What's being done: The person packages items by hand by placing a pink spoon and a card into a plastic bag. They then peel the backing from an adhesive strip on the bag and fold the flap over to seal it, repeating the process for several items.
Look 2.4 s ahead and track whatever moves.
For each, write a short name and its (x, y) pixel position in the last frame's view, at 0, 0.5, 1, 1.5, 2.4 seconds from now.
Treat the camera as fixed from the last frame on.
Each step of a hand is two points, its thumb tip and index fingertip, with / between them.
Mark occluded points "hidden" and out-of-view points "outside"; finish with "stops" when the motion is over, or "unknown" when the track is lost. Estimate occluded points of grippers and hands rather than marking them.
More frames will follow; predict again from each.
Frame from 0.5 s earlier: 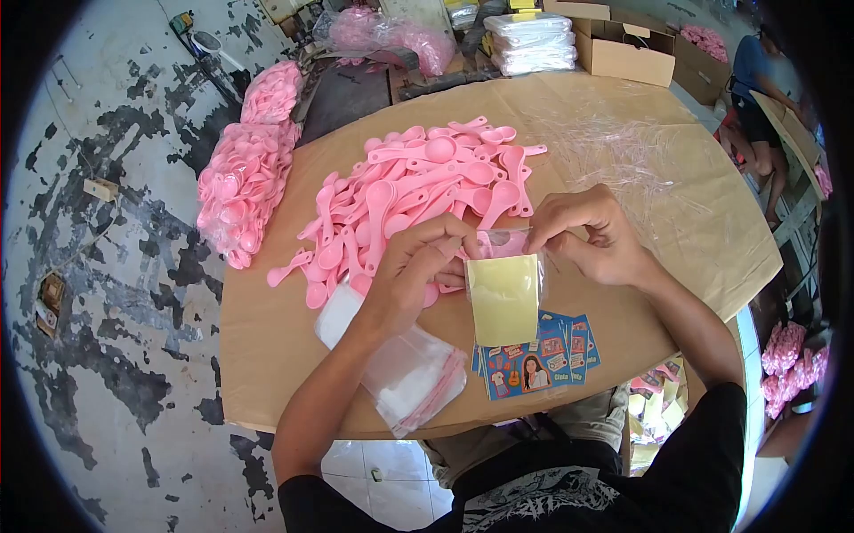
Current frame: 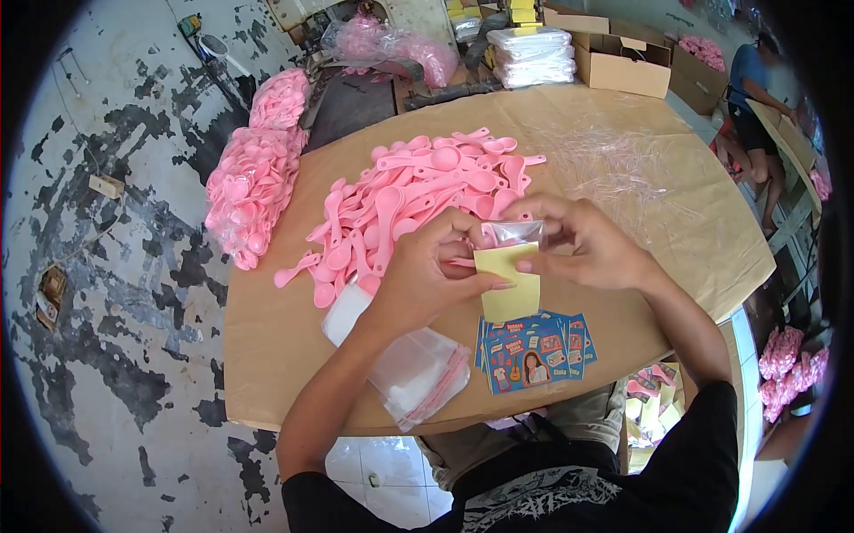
empty clear plastic bag: (407, 365) (407, 365) (393, 354) (408, 333) (347, 229)
blue picture card: (523, 361) (523, 361) (523, 361) (523, 361) (504, 227)
left hand: (500, 280)/(480, 245) (372, 369)/(374, 343) (391, 390)/(387, 365) (411, 384)/(413, 328) (409, 221)/(413, 213)
right hand: (531, 250)/(512, 217) (611, 306)/(597, 285) (422, 339)/(443, 333) (457, 303)/(447, 302) (529, 237)/(523, 241)

